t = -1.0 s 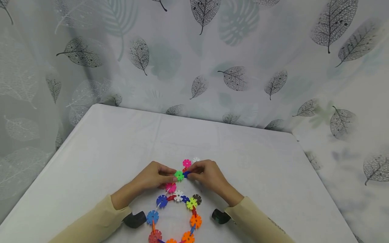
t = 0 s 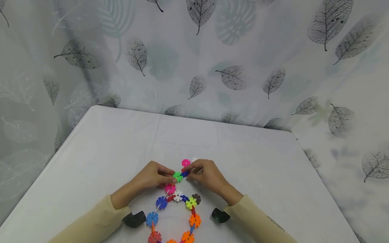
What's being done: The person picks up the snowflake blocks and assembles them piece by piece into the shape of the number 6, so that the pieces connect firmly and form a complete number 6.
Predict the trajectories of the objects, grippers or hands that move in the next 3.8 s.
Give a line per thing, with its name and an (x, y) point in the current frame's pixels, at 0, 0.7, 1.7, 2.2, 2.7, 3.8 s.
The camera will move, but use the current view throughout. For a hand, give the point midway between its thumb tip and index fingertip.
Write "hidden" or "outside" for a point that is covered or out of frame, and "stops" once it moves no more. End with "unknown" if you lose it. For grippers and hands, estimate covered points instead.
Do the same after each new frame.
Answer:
brown snowflake block: (196, 199) (196, 199) (196, 199) (196, 194) (200, 185) (193, 174)
right hand: (187, 174) (211, 166) (197, 197) (198, 195) (204, 185) (197, 172)

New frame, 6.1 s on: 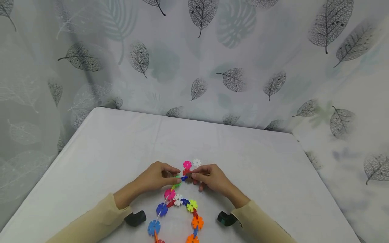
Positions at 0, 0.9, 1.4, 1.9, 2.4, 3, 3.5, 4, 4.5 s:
white snowflake block: (197, 163) (197, 163) (196, 162) (197, 163) (195, 168) (196, 177) stops
right hand: (193, 176) (204, 153) (202, 159) (197, 164) (198, 167) (199, 177) (198, 178) stops

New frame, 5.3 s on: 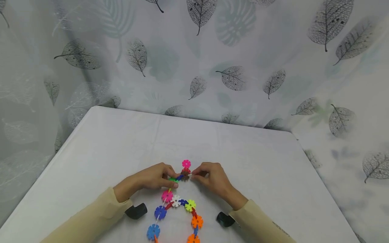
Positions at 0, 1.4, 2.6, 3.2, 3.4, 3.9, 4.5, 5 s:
right hand: (193, 177) (193, 178) (192, 178) (193, 168) (194, 156) (193, 143) (188, 162) (191, 164)

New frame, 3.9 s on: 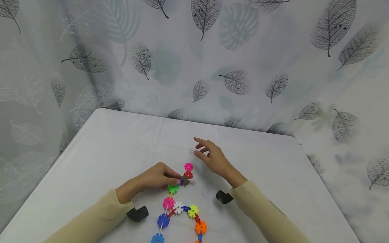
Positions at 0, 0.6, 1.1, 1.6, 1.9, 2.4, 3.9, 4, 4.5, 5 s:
pink snowflake block: (188, 167) (188, 166) (191, 167) (198, 169) (201, 176) (202, 183) (197, 185) stops
right hand: (195, 146) (190, 165) (193, 167) (201, 168) (203, 174) (204, 181) (200, 183) (200, 183) (199, 182) (198, 167)

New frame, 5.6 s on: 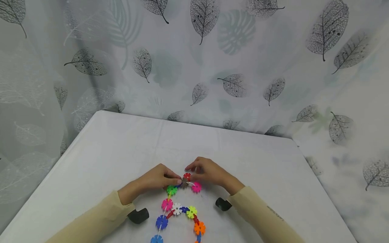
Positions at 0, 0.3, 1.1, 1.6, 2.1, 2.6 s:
red snowflake block: (187, 177) (188, 176) (200, 172) (205, 181) (206, 188) (204, 188)
right hand: (189, 175) (188, 177) (204, 172) (208, 183) (210, 189) (207, 190)

